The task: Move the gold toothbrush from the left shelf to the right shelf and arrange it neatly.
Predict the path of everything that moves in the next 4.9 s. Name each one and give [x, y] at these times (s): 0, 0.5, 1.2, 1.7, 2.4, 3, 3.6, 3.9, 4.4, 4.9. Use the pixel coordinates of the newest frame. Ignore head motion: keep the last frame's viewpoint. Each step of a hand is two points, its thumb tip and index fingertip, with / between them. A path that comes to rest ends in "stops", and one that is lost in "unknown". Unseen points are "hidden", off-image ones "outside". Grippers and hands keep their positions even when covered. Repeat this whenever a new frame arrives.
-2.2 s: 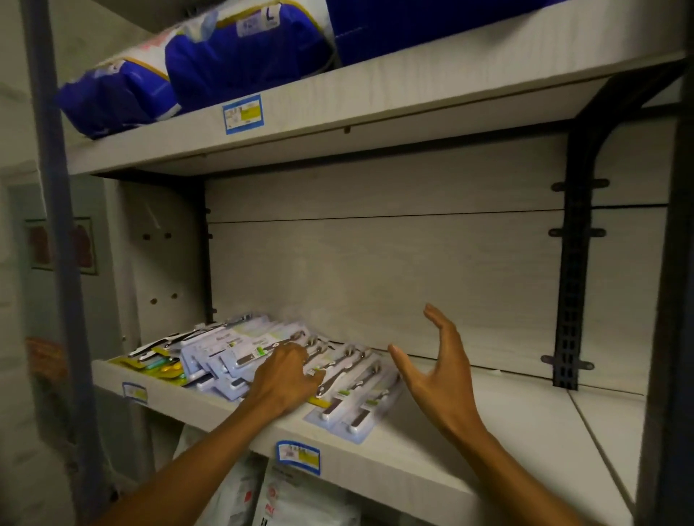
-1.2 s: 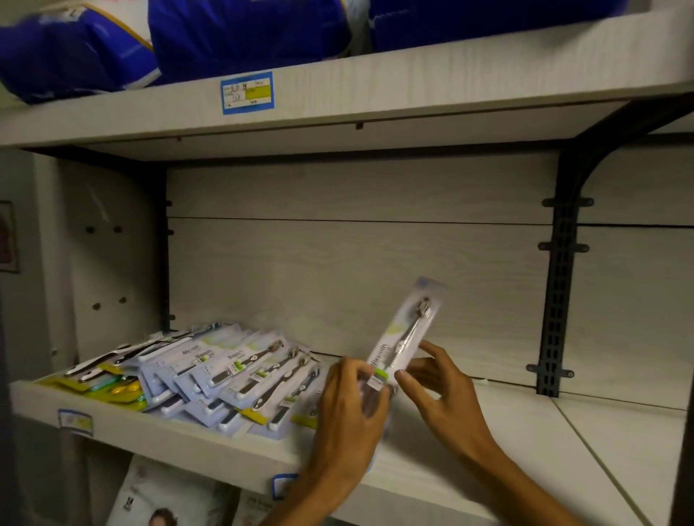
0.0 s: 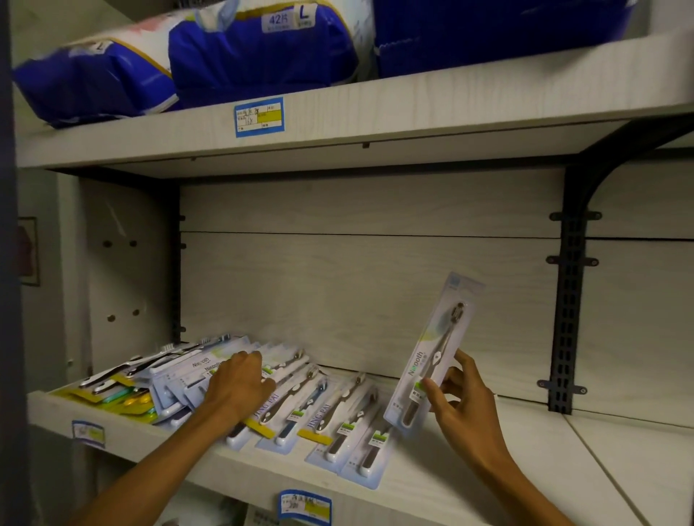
Niepoth gold toothbrush pack: [435, 352] [437, 350] outside hidden outside outside outside stops
Niepoth gold toothbrush pack: [266, 372] [319, 326] [669, 300] hidden outside outside outside outside outside outside
left hand: [272, 372]/[259, 369] [311, 379]/[291, 320] [593, 410]/[558, 326] outside outside outside outside outside outside outside
right hand: [423, 383]/[441, 350] [425, 384]/[438, 346] outside unknown

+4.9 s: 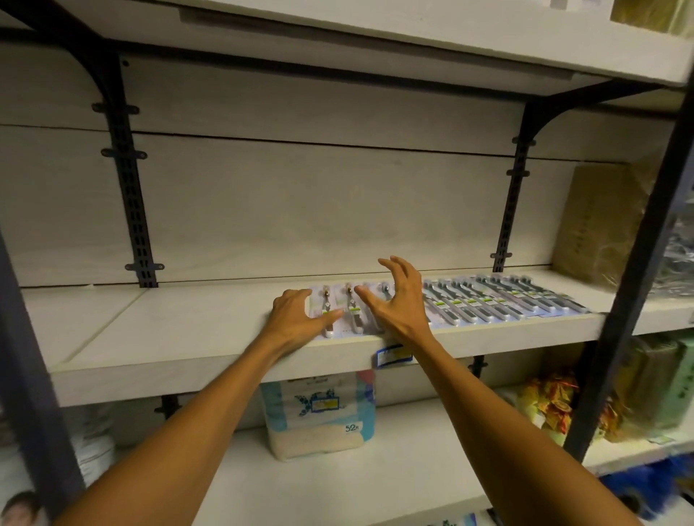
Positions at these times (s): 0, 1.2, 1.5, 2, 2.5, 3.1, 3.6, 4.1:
Niepoth gold toothbrush pack: [326, 310] [340, 312] stops
left hand: [340, 310]/[311, 289] outside outside outside outside outside outside outside
right hand: [359, 286]/[379, 258] outside outside outside outside outside outside outside

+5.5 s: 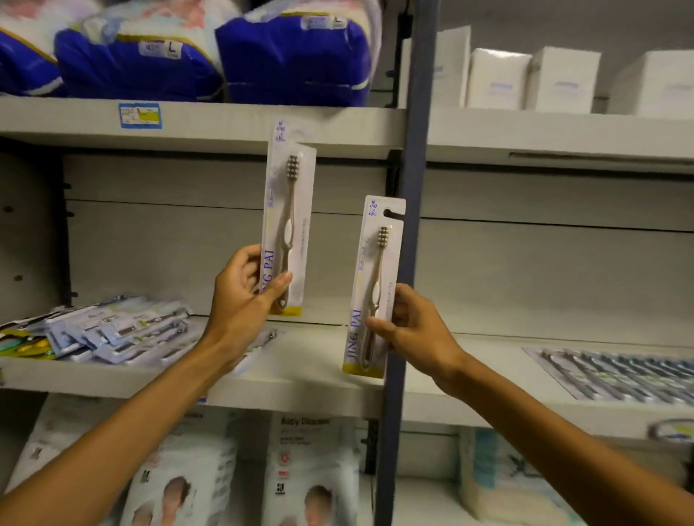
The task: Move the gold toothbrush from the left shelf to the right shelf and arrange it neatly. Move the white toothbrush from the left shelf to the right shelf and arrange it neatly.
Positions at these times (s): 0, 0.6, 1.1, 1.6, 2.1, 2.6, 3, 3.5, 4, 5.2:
Jing Pai gold toothbrush pack with yellow edge: [374, 286] [667, 323] [581, 338] [550, 372] [545, 373] stops
Jing Pai gold toothbrush pack with yellow edge: [287, 220] [548, 259] [518, 299] [501, 315] [506, 320] [522, 344] [525, 368] [527, 373] [521, 369] [521, 369]
left hand: [287, 274]/[276, 249] [560, 315]/[537, 289] [532, 337]/[517, 322] [519, 344]/[507, 333] [525, 346]/[507, 335] [539, 359]/[519, 342] [539, 371]/[525, 364] [530, 378]/[529, 376] [578, 352]/[534, 318] [230, 336]/[194, 283]
right hand: [368, 318]/[375, 288] [665, 351]/[658, 320] [581, 347]/[581, 330] [550, 365]/[544, 348] [550, 354]/[539, 334] [615, 342]/[625, 306] [615, 346]/[620, 310] [607, 346]/[612, 315] [612, 339]/[607, 308] [282, 295]/[304, 252]

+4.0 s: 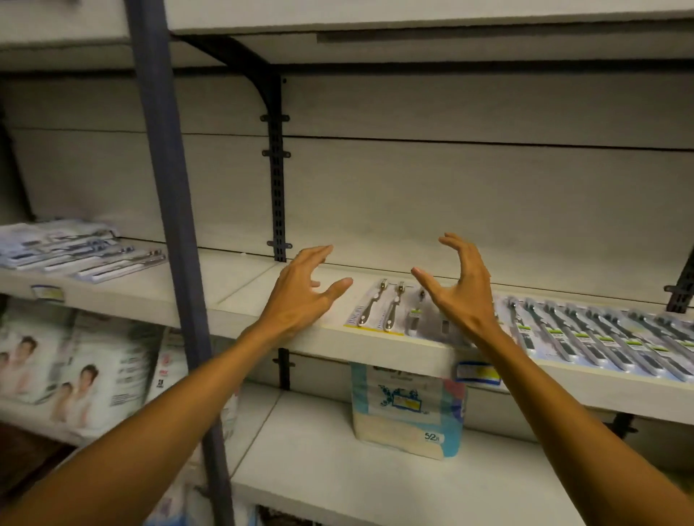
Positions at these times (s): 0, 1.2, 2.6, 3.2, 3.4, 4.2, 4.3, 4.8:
Niepoth gold toothbrush pack: [128, 267] [128, 267] [145, 219] [147, 220] [143, 225] [100, 203] [93, 206] [173, 254]
Niepoth gold toothbrush pack: [108, 264] [108, 264] hidden [101, 259] [101, 258] [17, 160] [14, 155] [70, 172]
left hand: [352, 278]/[333, 242] outside [108, 231]/[104, 209] [103, 260]/[98, 241] [100, 261]/[95, 243] [32, 212]/[13, 178] [33, 213]/[8, 174] [102, 248]/[66, 193]
right hand: [413, 269]/[437, 236] [11, 200]/[60, 161] [119, 230]/[135, 223] [121, 234]/[142, 223] [116, 237]/[137, 226] [78, 234]/[94, 215] [72, 239]/[87, 218] [145, 303]/[172, 277]

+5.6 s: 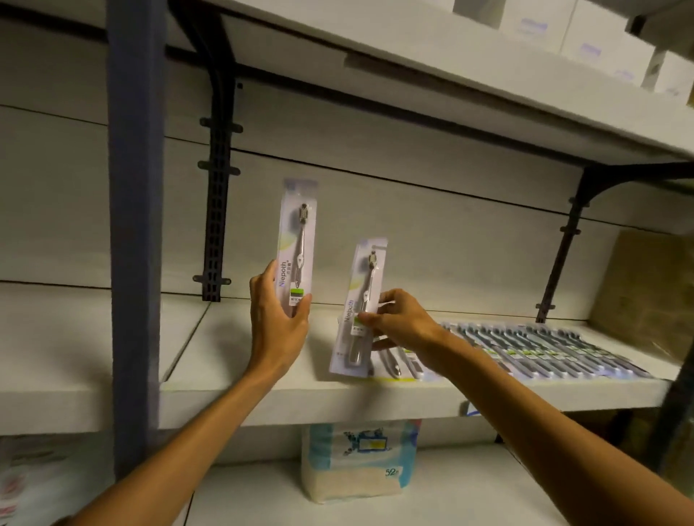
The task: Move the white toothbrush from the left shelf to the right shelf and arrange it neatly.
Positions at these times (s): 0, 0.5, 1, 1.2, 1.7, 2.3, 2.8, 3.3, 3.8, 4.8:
Niepoth gold toothbrush pack: [360, 308] [334, 337] [333, 350] [329, 348] [329, 348] [329, 348] [329, 348] [329, 348] [329, 348] hidden
Niepoth gold toothbrush pack: [296, 255] [297, 270] [301, 271] [307, 272] [325, 317] [328, 346] [330, 348] [330, 348] hidden hidden
left hand: [306, 293]/[276, 256] [306, 302]/[278, 267] [308, 300]/[279, 265] [310, 300]/[291, 260] [326, 319]/[321, 301] [331, 328]/[311, 346] [340, 323]/[333, 295] [304, 330]/[272, 221] outside unknown
right hand: [360, 315]/[370, 306] [339, 332]/[331, 318] [338, 331]/[328, 320] [364, 306]/[365, 278] [384, 296]/[394, 278] [387, 298]/[393, 283] [379, 301]/[396, 269] [339, 301]/[373, 234] outside outside

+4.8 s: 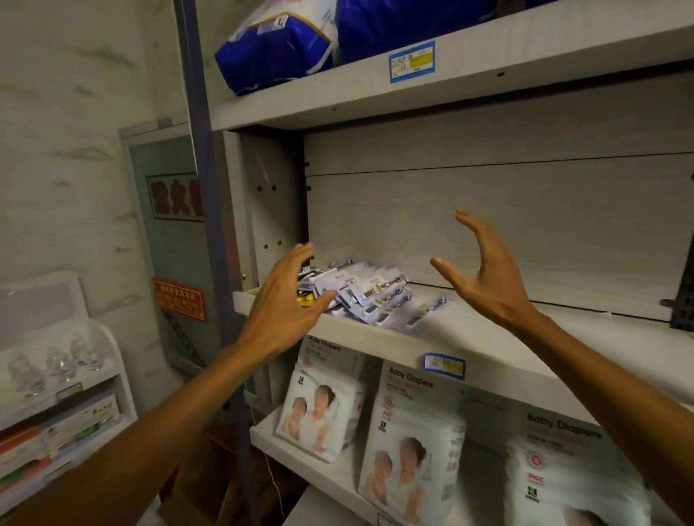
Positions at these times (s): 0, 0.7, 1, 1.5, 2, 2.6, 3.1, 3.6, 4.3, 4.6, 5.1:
Niepoth gold toothbrush pack: [376, 289] [381, 279] [369, 257] [436, 234] [471, 236] [472, 244] [478, 246] [485, 239] [674, 207] outside outside
Niepoth gold toothbrush pack: hidden hidden [370, 284] [368, 284] [367, 283] [369, 284] [366, 285] [384, 236] [561, 187] outside outside
left hand: [336, 291]/[314, 242] [379, 288]/[363, 283] [368, 265]/[353, 266] [423, 265]/[419, 247] [382, 266]/[368, 253] [372, 294]/[361, 276] [370, 292]/[359, 263] [381, 263]/[372, 236] [565, 247]/[533, 188] outside outside
right hand: [434, 259]/[459, 211] [440, 258]/[452, 233] [441, 259]/[453, 237] [428, 260]/[431, 246] [452, 261]/[459, 244] [456, 271]/[464, 253] [460, 270]/[469, 253] [464, 267]/[475, 250] [634, 268]/[653, 235] outside outside

